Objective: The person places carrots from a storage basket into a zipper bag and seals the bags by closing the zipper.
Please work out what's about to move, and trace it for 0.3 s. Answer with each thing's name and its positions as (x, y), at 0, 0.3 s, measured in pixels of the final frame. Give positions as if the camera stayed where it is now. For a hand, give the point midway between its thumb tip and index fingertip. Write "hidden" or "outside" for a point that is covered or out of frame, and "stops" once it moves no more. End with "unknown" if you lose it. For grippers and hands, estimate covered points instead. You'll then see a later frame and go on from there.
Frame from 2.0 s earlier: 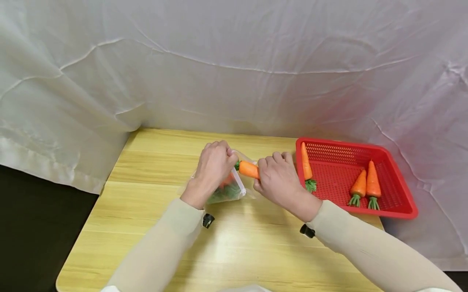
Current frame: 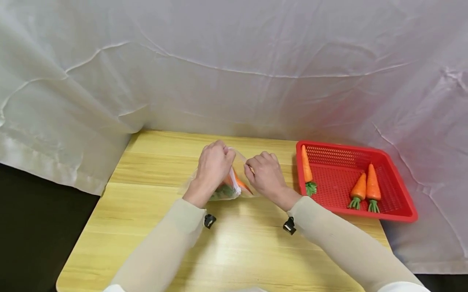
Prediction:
right hand: (249, 165) (260, 162)

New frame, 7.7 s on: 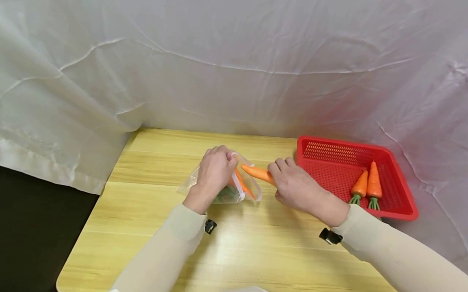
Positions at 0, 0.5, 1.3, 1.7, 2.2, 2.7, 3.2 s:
clear zipper bag: hidden (226, 183) (228, 183) (228, 181) (224, 179) (231, 174) (229, 180)
orange carrot with green top: hidden (245, 187) (243, 186) (242, 185) (234, 191) hidden hidden
slender orange carrot with green top: hidden (250, 170) (240, 167) (234, 166) (228, 169) hidden hidden

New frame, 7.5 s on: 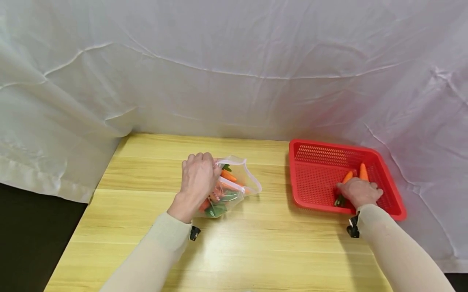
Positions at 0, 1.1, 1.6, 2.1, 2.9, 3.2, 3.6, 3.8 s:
large orange carrot with green top: (364, 176) (363, 175) (355, 172) (340, 168) (330, 166) (327, 163) (326, 160) (325, 159)
right hand: (350, 186) (364, 189) (361, 185) (356, 176) (345, 172) (342, 168) stops

